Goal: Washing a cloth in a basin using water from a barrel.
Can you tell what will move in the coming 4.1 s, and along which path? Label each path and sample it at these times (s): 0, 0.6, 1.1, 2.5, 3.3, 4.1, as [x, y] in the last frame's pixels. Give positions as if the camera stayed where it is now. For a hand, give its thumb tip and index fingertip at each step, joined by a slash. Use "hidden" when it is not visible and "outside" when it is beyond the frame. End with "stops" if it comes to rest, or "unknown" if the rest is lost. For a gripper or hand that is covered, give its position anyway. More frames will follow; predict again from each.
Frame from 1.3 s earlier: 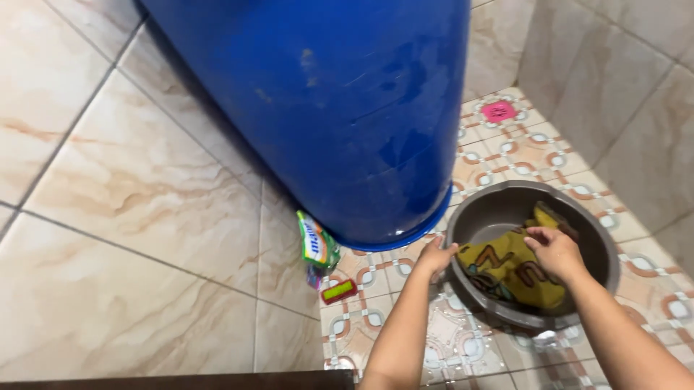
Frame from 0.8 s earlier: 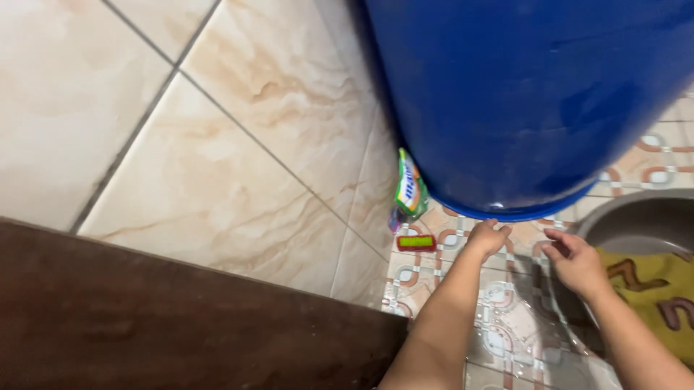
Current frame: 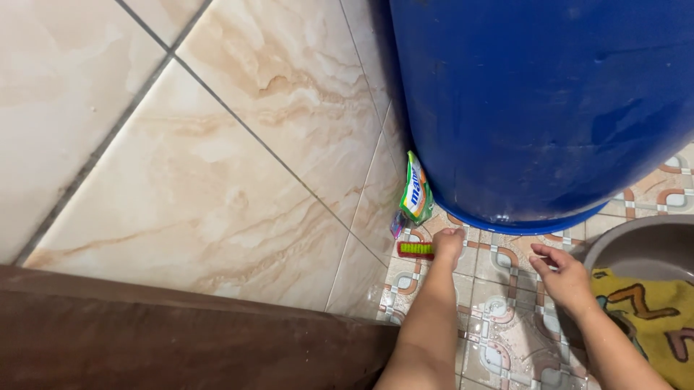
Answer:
left hand: [464, 230]/[463, 232] [597, 59]/outside [530, 121]/[510, 67] unknown
right hand: [531, 259]/[533, 245] [669, 107]/outside [556, 125]/[654, 62] unknown

